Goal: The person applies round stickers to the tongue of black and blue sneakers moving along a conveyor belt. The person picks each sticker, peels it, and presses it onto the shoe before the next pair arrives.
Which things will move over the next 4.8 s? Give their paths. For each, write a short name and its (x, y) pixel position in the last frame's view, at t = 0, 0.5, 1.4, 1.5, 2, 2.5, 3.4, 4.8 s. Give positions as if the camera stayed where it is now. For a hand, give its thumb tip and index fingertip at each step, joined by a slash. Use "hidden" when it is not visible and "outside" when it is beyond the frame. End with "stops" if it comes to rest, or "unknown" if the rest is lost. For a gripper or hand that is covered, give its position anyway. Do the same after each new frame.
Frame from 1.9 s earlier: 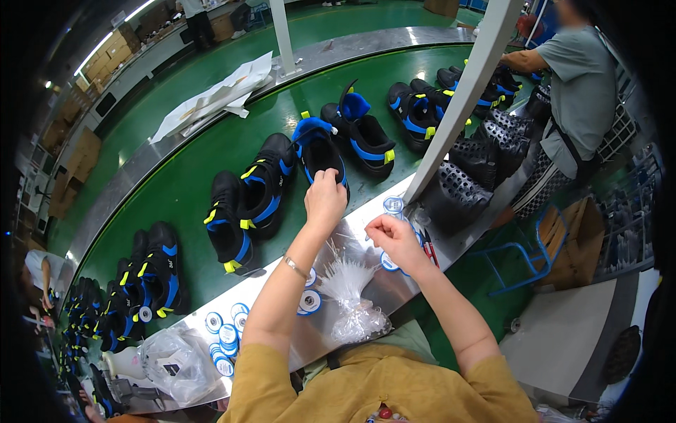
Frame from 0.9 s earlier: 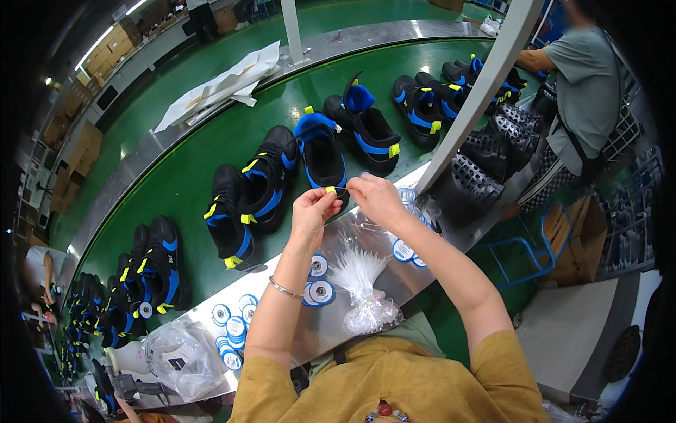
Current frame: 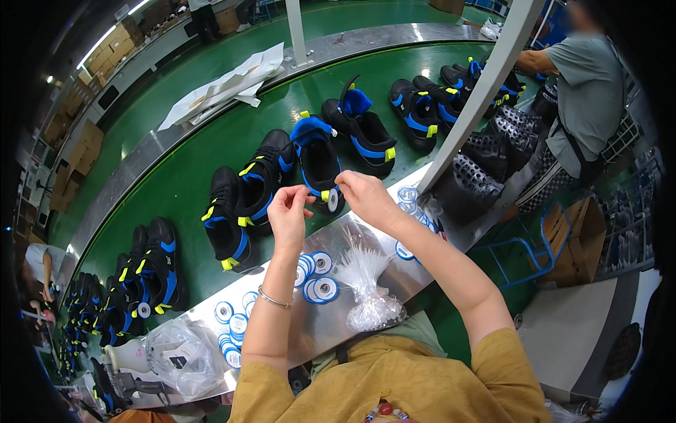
black and blue sneaker: (318, 157) (318, 157) (318, 157) (318, 157) (318, 157) (318, 157) (297, 174) (296, 160)
round blue and white tag: (333, 199) (330, 202) (319, 208) (319, 210) (316, 211) (310, 214) (302, 231) hidden
left hand: (305, 188)/(308, 188) (326, 186)/(327, 189) (306, 197)/(307, 179) (307, 198)/(305, 176) (307, 199)/(303, 175) (306, 198)/(303, 178) (284, 158)/(287, 143) (293, 181)/(283, 162)
right hand: (341, 186)/(341, 185) (336, 178)/(333, 175) (312, 186)/(309, 187) (311, 186)/(308, 188) (313, 191)/(315, 191) (310, 197)/(314, 196) (308, 149)/(313, 147) (306, 182)/(303, 176)

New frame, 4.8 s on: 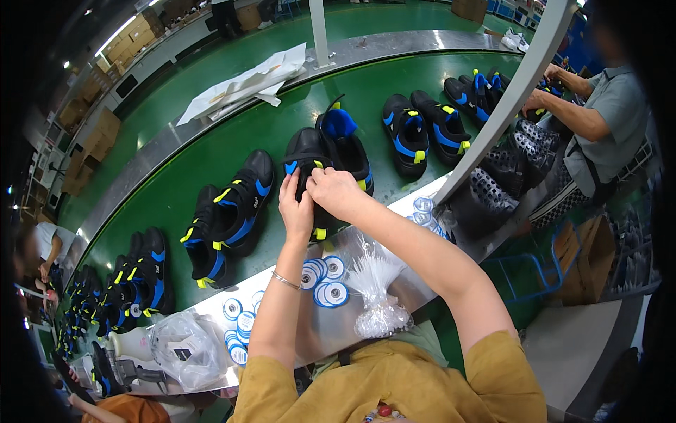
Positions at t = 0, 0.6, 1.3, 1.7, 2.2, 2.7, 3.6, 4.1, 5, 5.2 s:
black and blue sneaker: (308, 169) (309, 175) (286, 182) (283, 181) (275, 186) (269, 181) stops
black and blue sneaker: (348, 151) (348, 151) (348, 151) (348, 151) (323, 158) (329, 168) (347, 170) (338, 177) (328, 178) (322, 180)
left hand: (305, 189)/(297, 170) (311, 201)/(304, 170) (310, 207)/(289, 177) (304, 206)/(290, 179) (263, 191)/(250, 177) (306, 166)/(299, 156) (304, 159)/(310, 156) (318, 167)/(317, 154) (317, 179)/(323, 170) (308, 187)/(314, 178)
right hand: (319, 192)/(317, 185) (337, 164)/(337, 161) (326, 189)/(310, 173) (323, 189)/(307, 173) (329, 197)/(331, 193) (334, 162)/(334, 146) (334, 172)/(320, 169) (342, 175)/(333, 171) (351, 153)/(355, 144) (337, 154)/(336, 153)

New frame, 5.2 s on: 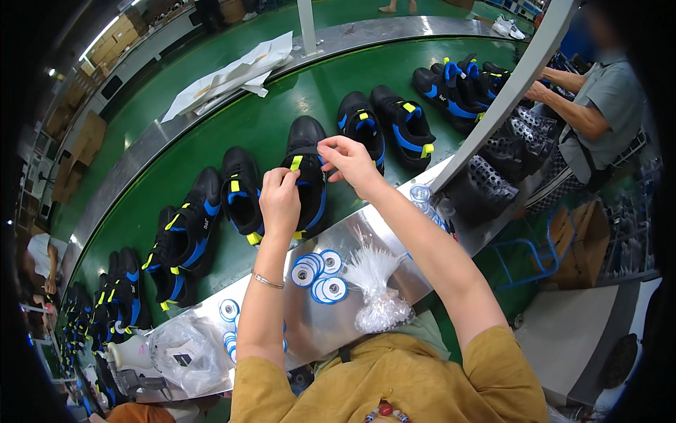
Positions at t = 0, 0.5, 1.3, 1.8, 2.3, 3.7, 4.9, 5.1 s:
black and blue sneaker: (306, 178) (282, 181) (270, 190) (281, 194) (266, 208) stops
round blue and white tag: hidden hidden hidden hidden hidden (304, 266) (313, 233) (321, 235)
thin clear plastic loop fastener: hidden hidden hidden hidden hidden (373, 215) (329, 235) (331, 229)
left hand: (291, 184)/(296, 175) (263, 215)/(266, 202) (251, 220)/(253, 206) (258, 190)/(258, 177) (327, 239)/(326, 227) (308, 267)/(296, 258) (312, 239)/(305, 243) (318, 241)/(312, 242)
right hand: (320, 150)/(319, 148) (302, 179)/(301, 176) (286, 207)/(292, 208) (358, 203)/(358, 205) (353, 226)/(358, 225) (373, 213)/(371, 216) (334, 233)/(339, 236) (335, 230)/(338, 232)

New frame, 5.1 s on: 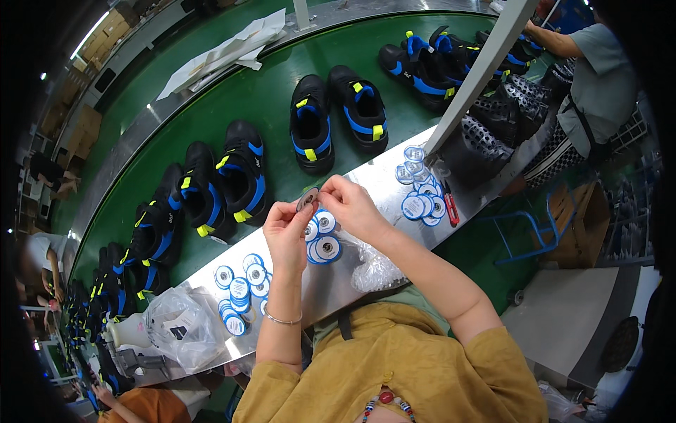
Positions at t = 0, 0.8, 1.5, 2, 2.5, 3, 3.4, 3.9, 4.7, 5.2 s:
black and blue sneaker: (312, 124) (312, 124) (302, 123) (274, 142) stops
round blue and white tag: (307, 200) (316, 194) (326, 150) (303, 167) (294, 171) (288, 180) (285, 180) (277, 185) (272, 196) (272, 196)
thin clear plastic loop fastener: (318, 194) (316, 186) (311, 163) (296, 152) (295, 160) (283, 167) (277, 165) (269, 173) hidden hidden
left hand: (304, 206)/(298, 207) (308, 185)/(309, 182) (292, 163)/(295, 162) (285, 159)/(287, 157) (285, 160)/(287, 162) (277, 164)/(279, 165) (272, 172)/(274, 162) (269, 179)/(263, 163) (253, 180)/(251, 170) outside
right hand: (322, 194)/(326, 197) (321, 190)/(322, 193) (325, 170)/(324, 169) (307, 152)/(305, 150) (305, 161)/(304, 157) (286, 169)/(288, 168) (282, 165)/(282, 167) (273, 174)/(275, 174) (284, 156)/(283, 154) (389, 157)/(384, 154)

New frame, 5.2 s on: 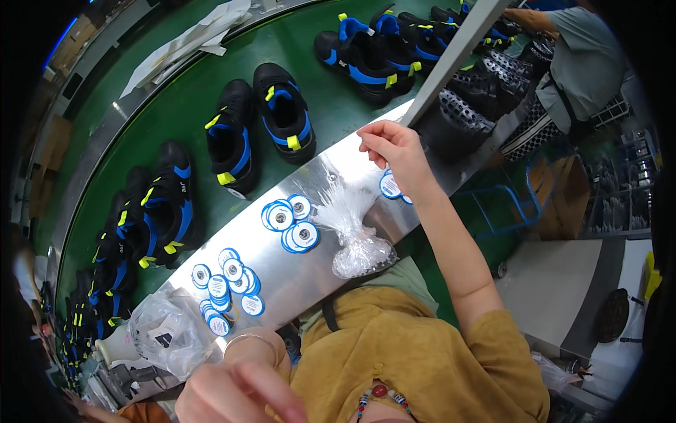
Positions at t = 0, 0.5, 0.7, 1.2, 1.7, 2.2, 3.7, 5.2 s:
round blue and white tag: (280, 217) (280, 217) (280, 217) (280, 217) (280, 217) (280, 217) (290, 203) (317, 167)
thin clear plastic loop fastener: hidden hidden hidden (360, 166) (378, 128) (363, 197) (353, 178) (332, 171)
left hand: outside outside outside (350, 251)/(353, 231) (382, 224)/(377, 209) (350, 185)/(361, 185) (287, 198)/(284, 199) (318, 171)/(311, 172)
right hand: (364, 137)/(358, 134) (341, 196)/(337, 183) (341, 188)/(341, 183) (362, 168)/(360, 168) (386, 129)/(379, 131) (375, 207)/(370, 204) (358, 176)/(355, 178) (334, 171)/(339, 183)

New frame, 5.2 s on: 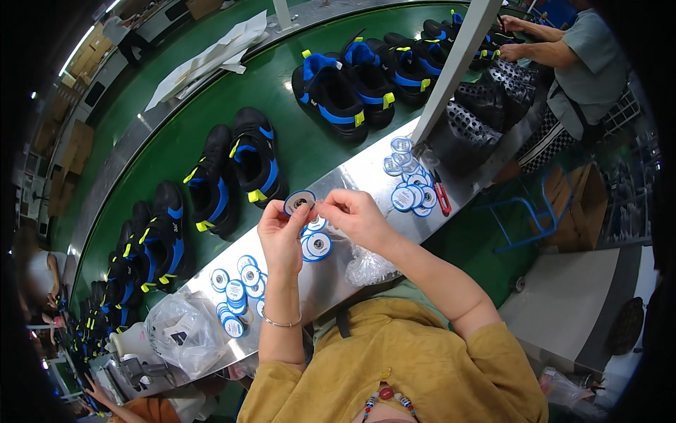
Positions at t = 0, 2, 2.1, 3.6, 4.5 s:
round blue and white tag: (300, 203) hidden hidden (347, 132) (331, 134)
thin clear plastic loop fastener: (317, 205) (358, 123) (357, 122) (342, 121) (328, 127)
left hand: (303, 205)/(297, 207) (348, 125)/(345, 127) (347, 126)/(345, 127) (338, 120)/(342, 123) (328, 136)/(328, 109)
right hand: (319, 206)/(324, 217) (373, 128)/(371, 125) (370, 128)/(369, 125) (345, 116)/(345, 117) (329, 130)/(331, 131)

